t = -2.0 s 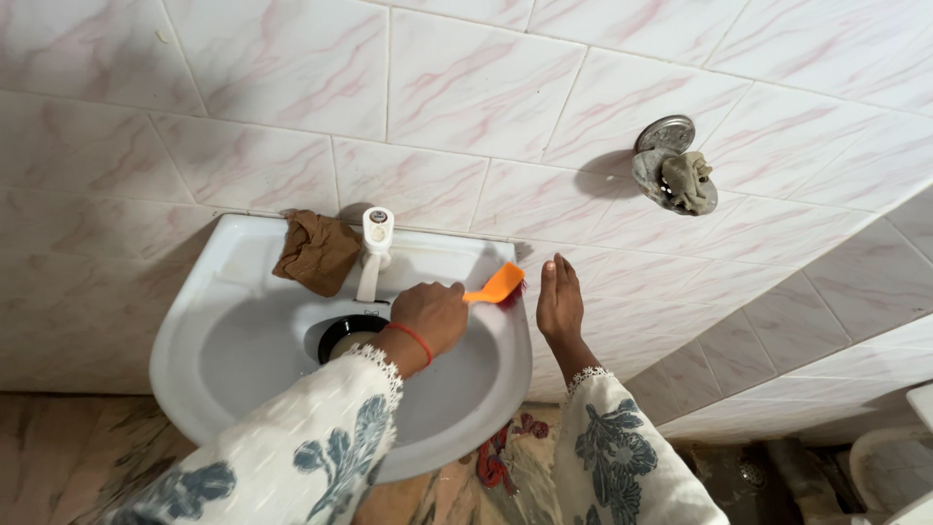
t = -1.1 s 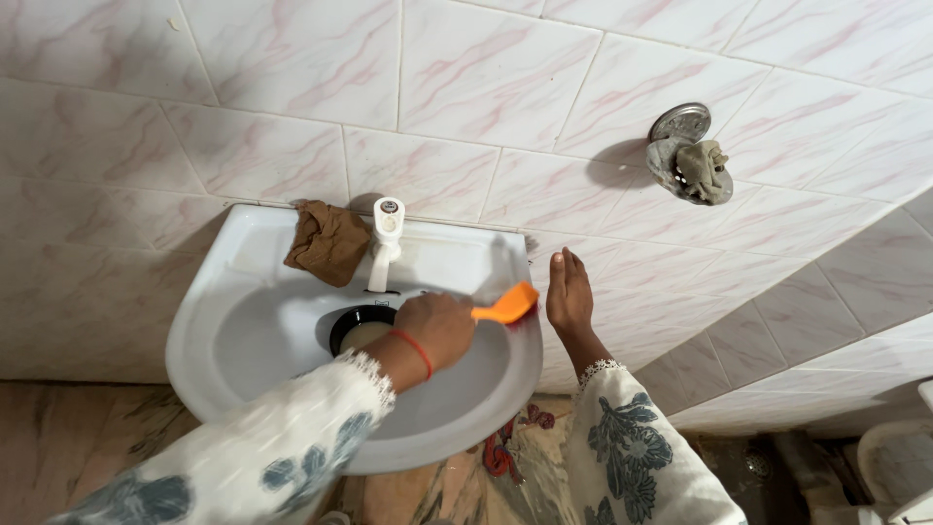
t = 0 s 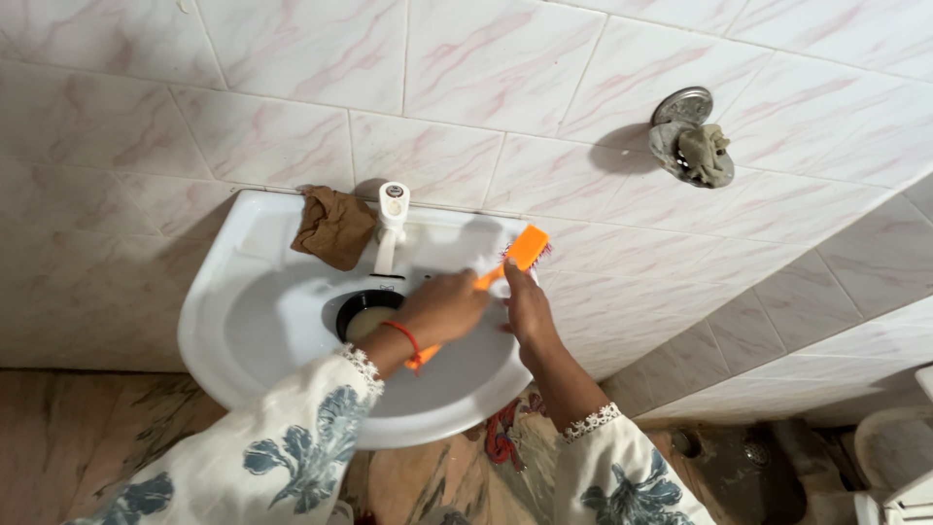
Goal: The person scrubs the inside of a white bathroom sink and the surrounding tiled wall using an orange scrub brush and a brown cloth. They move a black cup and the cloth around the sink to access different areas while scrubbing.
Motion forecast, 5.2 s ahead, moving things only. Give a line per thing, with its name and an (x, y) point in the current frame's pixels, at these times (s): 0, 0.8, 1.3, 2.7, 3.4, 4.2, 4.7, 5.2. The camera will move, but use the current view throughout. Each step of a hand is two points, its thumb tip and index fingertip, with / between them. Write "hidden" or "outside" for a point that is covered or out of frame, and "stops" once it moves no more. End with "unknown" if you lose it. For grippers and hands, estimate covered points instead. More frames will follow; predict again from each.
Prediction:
orange scrub brush: (507, 262) (556, 347) (542, 337) (459, 376) (457, 380) (393, 385) (396, 383) (419, 379)
left hand: (486, 299)/(467, 299) (439, 304)/(432, 297) (407, 316)/(398, 311) (314, 329)/(300, 272) (311, 325)/(298, 266) (310, 298)/(299, 264) stops
right hand: (514, 268)/(521, 276) (555, 341)/(571, 347) (489, 368)/(513, 369) (460, 380)/(476, 382) (450, 377)/(469, 383) (396, 382)/(414, 390) (401, 381)/(424, 381) (421, 377)/(441, 371)

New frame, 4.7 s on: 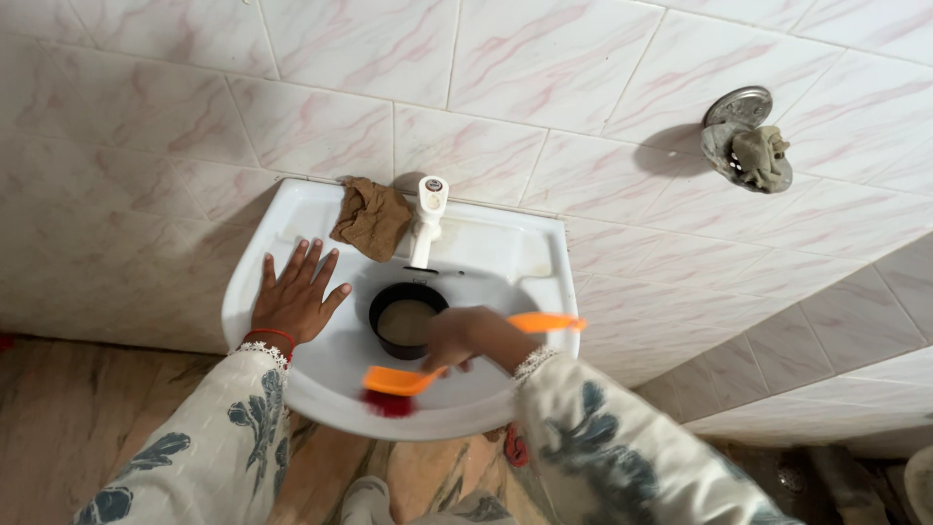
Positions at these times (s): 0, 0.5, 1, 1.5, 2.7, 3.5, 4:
orange scrub brush: (429, 376) (451, 374) (506, 362) (429, 378) (465, 371) (459, 372) (453, 372)
right hand: (435, 375)/(457, 376) (454, 372)/(473, 367) (503, 366)/(525, 364) (439, 379)/(464, 375) (454, 375)/(485, 365) (451, 375)/(480, 371) (447, 380)/(475, 369)

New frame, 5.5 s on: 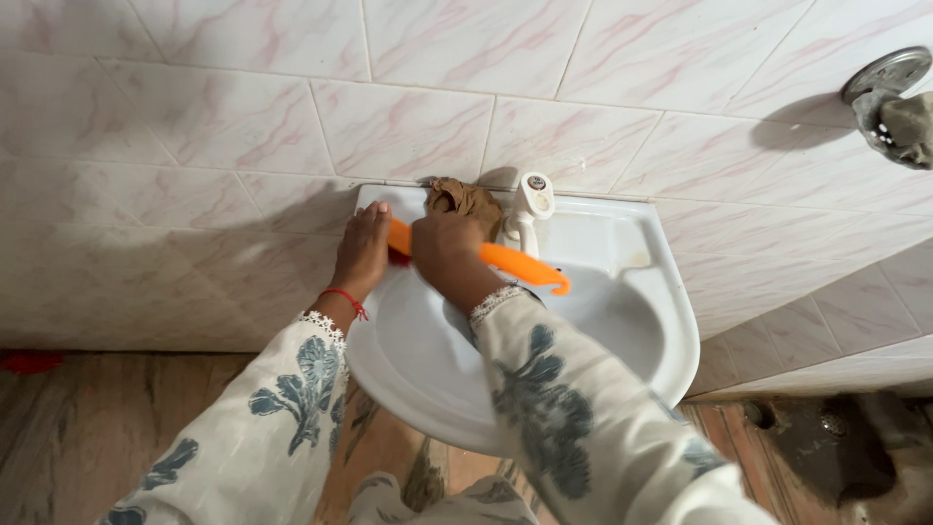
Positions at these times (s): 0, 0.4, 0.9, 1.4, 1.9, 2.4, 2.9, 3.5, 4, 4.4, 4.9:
orange scrub brush: (474, 251) (528, 244) (415, 214) (434, 211) (472, 208) (410, 205) (408, 220) (412, 212) (421, 301) (420, 306) (422, 272)
brown cloth: (466, 204) (482, 188) (487, 220) (487, 220) (494, 189) (490, 208) stops
left hand: (387, 209)/(384, 206) (411, 229)/(388, 201) (408, 247)/(379, 203) (396, 231)/(372, 193) (396, 232)/(372, 196) (397, 219)/(377, 186) (389, 216)/(377, 184) (390, 216)/(379, 184) (395, 217)/(408, 207) stops
right hand: (423, 245)/(428, 248) (473, 224)/(469, 201) (417, 246)/(428, 244) (425, 243)/(434, 237) (472, 229)/(478, 233) (423, 235)/(432, 241) (429, 240)/(433, 239) (431, 232)/(435, 233) (442, 293)/(445, 287) (452, 300)/(441, 289) (442, 289)/(442, 282)

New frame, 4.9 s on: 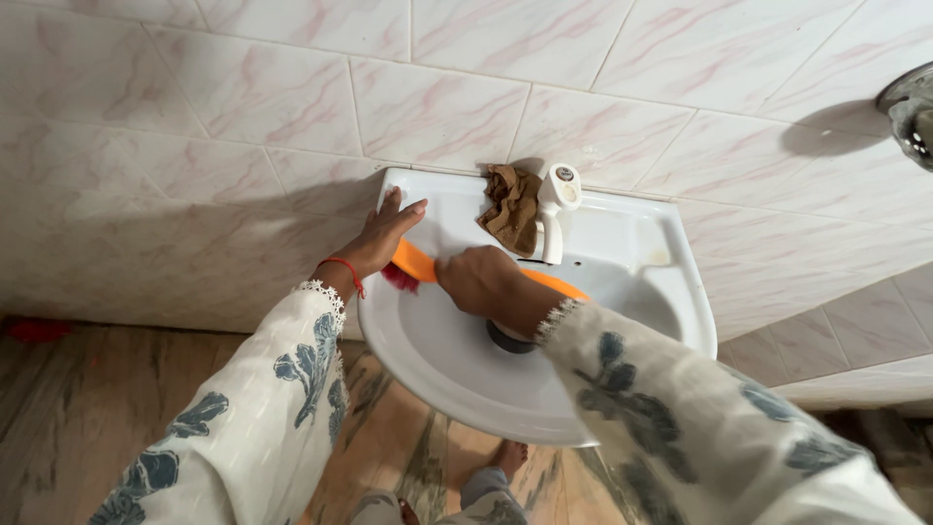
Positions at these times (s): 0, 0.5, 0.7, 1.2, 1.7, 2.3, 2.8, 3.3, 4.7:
orange scrub brush: (436, 268) (460, 349) (541, 347) (602, 262) (608, 210) (600, 206) (597, 206) (602, 215) (578, 228)
left hand: (417, 210)/(418, 196) (430, 230)/(424, 204) (441, 254)/(430, 206) (500, 246)/(493, 190) (508, 262)/(515, 202) (507, 265)/(514, 204) (506, 265)/(513, 206) (507, 266)/(514, 206) (557, 235)/(576, 191)
right hand: (455, 286)/(455, 279) (481, 358)/(469, 339) (543, 350)/(527, 333) (596, 275)/(608, 268) (605, 209)/(622, 218) (600, 215)/(622, 225) (604, 211)/(621, 219) (615, 221)/(624, 227) (584, 262)/(589, 259)

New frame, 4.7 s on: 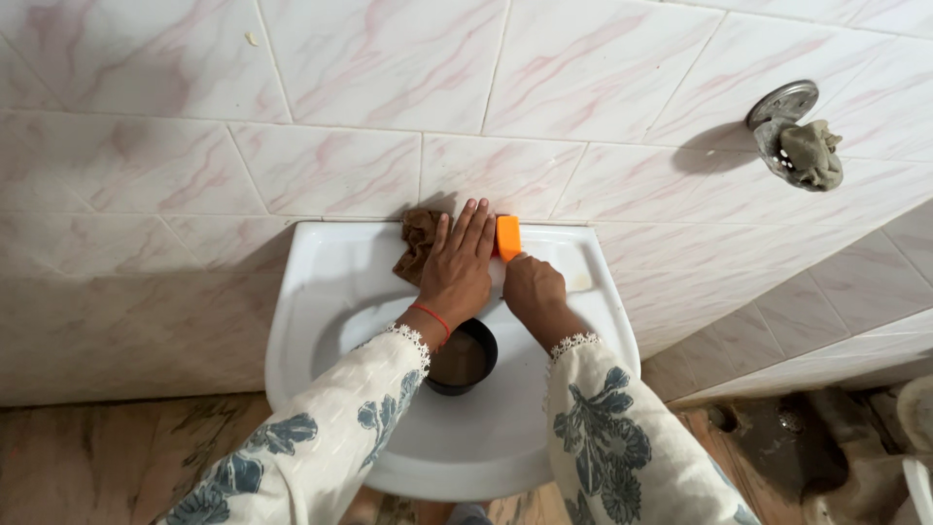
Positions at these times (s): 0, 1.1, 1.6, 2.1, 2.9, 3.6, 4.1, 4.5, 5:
orange scrub brush: (509, 245) (559, 247) (555, 254) (506, 256) (494, 252) (546, 254) (533, 248) (555, 249) (507, 251)
left hand: (481, 257)/(492, 213) (480, 257)/(482, 216) (484, 250)/(484, 223) (485, 243)/(484, 214) (494, 246)/(473, 197) stops
right hand: (518, 277)/(524, 273) (550, 273)/(554, 278) (559, 283)/(562, 287) (516, 286)/(523, 279) (496, 289)/(505, 284) (555, 283)/(557, 287) (530, 283)/(535, 281) (555, 278)/(556, 284) (517, 282)/(517, 284)

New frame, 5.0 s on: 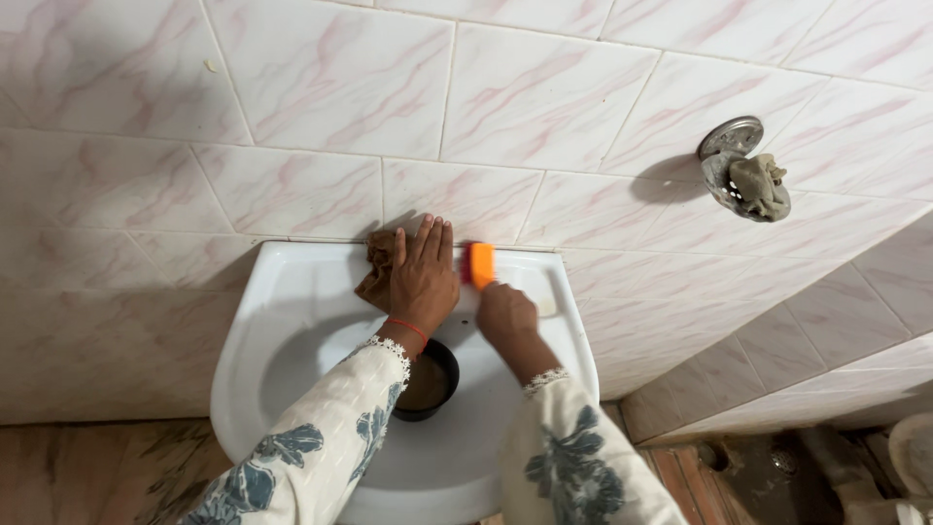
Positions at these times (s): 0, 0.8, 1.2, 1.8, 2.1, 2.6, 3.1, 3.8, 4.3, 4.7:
orange scrub brush: (483, 271) (498, 274) (462, 272) (518, 273) (466, 274) (494, 274) (540, 280) (533, 275) (513, 280) (461, 272)
left hand: (449, 267)/(445, 225) (448, 272)/(443, 228) (449, 269)/(445, 227) (450, 272)/(445, 228) (454, 270)/(446, 228) (452, 274)/(444, 229) (472, 268)/(446, 231) (463, 271)/(444, 232) (450, 275)/(443, 232) (452, 273)/(443, 229)
right hand: (492, 301)/(493, 304) (507, 302)/(510, 307) (476, 304)/(479, 305) (516, 304)/(523, 304) (478, 303)/(482, 305) (499, 308)/(504, 309) (542, 309)/(545, 312) (525, 306)/(529, 311) (519, 311)/(522, 315) (473, 304)/(476, 307)

